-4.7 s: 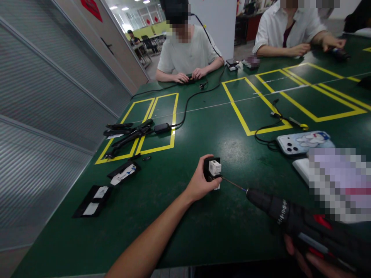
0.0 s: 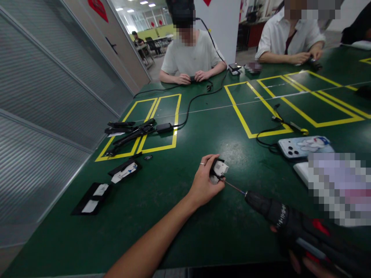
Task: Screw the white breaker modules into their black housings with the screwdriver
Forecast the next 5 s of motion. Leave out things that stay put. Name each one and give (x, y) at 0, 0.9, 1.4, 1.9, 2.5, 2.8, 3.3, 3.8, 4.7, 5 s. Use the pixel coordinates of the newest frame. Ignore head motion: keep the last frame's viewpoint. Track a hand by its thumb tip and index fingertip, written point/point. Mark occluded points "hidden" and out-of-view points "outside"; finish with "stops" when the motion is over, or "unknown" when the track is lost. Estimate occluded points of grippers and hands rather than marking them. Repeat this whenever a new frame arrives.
black and red cordless screwdriver: hidden hidden (301, 202) (253, 181) (252, 178) (251, 178) (260, 180) stops
black plastic housing: (214, 169) (209, 165) (201, 162) (205, 162) (206, 163) (206, 162) (208, 163) (203, 168) stops
white breaker module: (219, 170) (215, 166) (208, 163) (210, 165) (210, 166) (210, 164) (212, 164) (206, 169) stops
small black clip: hidden hidden hidden hidden hidden hidden hidden (192, 157) (166, 156) (169, 154)
left hand: (223, 179)/(223, 157) (219, 174)/(214, 155) (212, 168)/(204, 152) (212, 171)/(212, 164) (213, 173)/(211, 163) (210, 175)/(211, 165) (214, 177)/(215, 165) (194, 164)/(194, 151) (172, 155)/(165, 152) (171, 157)/(166, 150)

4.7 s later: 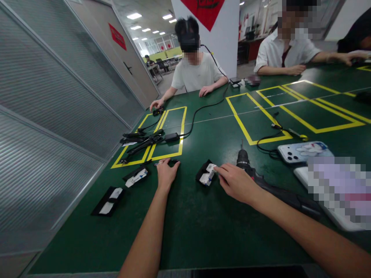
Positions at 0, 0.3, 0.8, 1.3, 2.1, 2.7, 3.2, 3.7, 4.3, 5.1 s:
black plastic housing: (204, 173) (205, 172) (209, 174) (212, 179) (167, 173) (146, 200) (141, 206) (140, 213) (141, 210) (153, 203)
white breaker module: (208, 175) (208, 174) (213, 176) (216, 176) (219, 167) (214, 168) (148, 198) (143, 204) (145, 199) (151, 196)
left hand: (179, 162)/(172, 159) (178, 163)/(173, 157) (206, 169)/(210, 161) (220, 191)/(220, 163) (177, 178)/(164, 168) (154, 203)/(143, 191) (152, 210)/(147, 198) (152, 212)/(146, 199) (154, 210)/(141, 195) (161, 204)/(148, 191)
right hand: (221, 177)/(215, 171) (221, 177)/(215, 171) (210, 189)/(215, 164) (214, 182)/(217, 161) (219, 174)/(226, 150) (213, 178)/(219, 147) (143, 210)/(148, 170) (136, 218)/(143, 180) (145, 204)/(149, 185) (177, 161)/(178, 161)

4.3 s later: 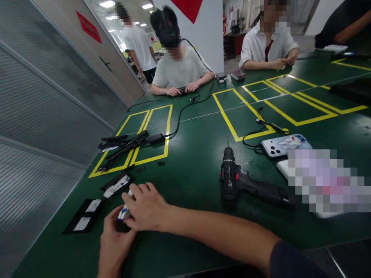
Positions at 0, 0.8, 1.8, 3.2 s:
black plastic housing: (123, 222) (135, 213) (129, 222) (132, 217)
white breaker module: (125, 210) (132, 206) (128, 210) (128, 212)
left hand: (137, 220)/(121, 206) (144, 213)/(128, 201) (117, 217)/(122, 210) (122, 215)/(119, 214)
right hand: (124, 217)/(127, 195) (162, 164)/(163, 164) (127, 218)/(128, 215) (128, 216)/(127, 209)

